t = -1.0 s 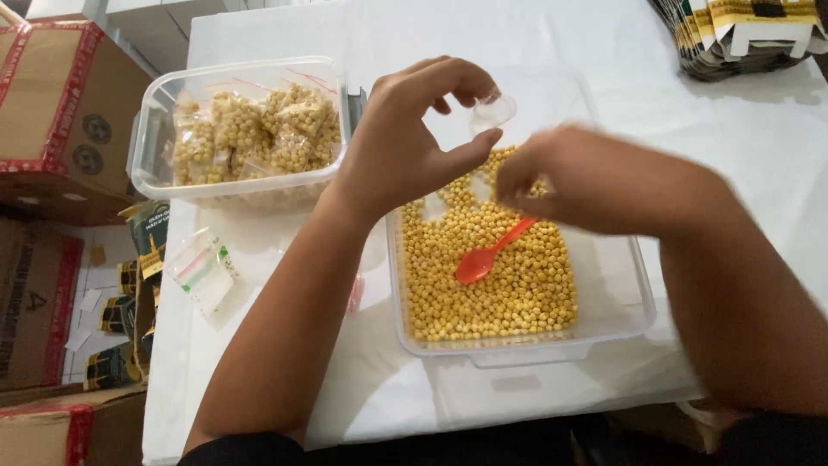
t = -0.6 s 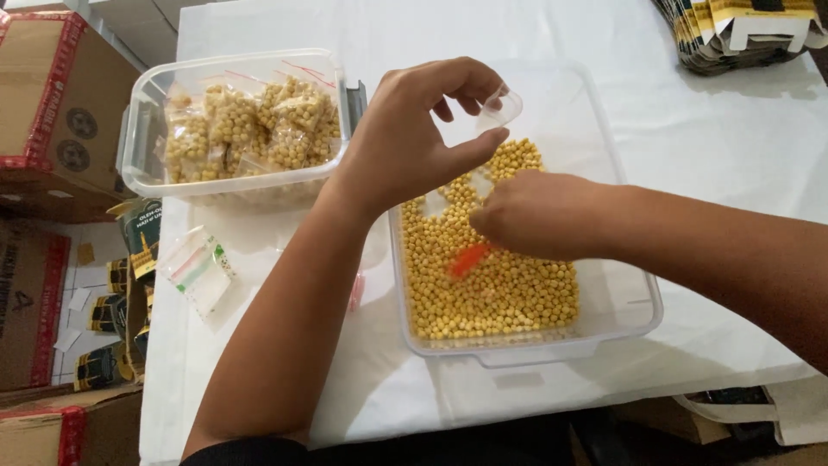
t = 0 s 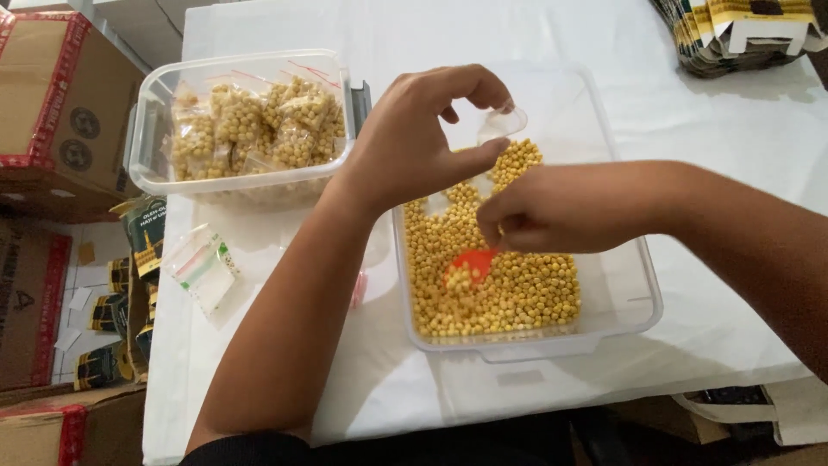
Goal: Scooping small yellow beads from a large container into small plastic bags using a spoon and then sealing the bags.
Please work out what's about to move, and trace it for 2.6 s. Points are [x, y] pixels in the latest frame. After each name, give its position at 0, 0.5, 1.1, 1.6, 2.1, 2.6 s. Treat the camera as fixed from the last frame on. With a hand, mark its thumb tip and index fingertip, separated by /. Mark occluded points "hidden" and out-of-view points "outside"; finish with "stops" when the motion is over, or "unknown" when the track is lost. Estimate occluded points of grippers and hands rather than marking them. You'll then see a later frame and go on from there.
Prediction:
orange plastic spoon: [486, 256] [585, 169] [586, 124] [503, 221] [506, 249] [598, 142]
small clear plastic bag: [501, 126] [501, 146] [496, 151] [486, 79] [487, 77] [493, 140]
left hand: [500, 143]/[504, 116] [504, 165]/[511, 135] [507, 169]/[514, 136] [502, 92]/[486, 72] [504, 97]/[488, 66] [505, 159]/[509, 121]
right hand: [503, 246]/[526, 258] [609, 166]/[604, 174] [625, 104]/[642, 131] [526, 209]/[533, 229] [525, 237]/[549, 249] [623, 139]/[615, 145]

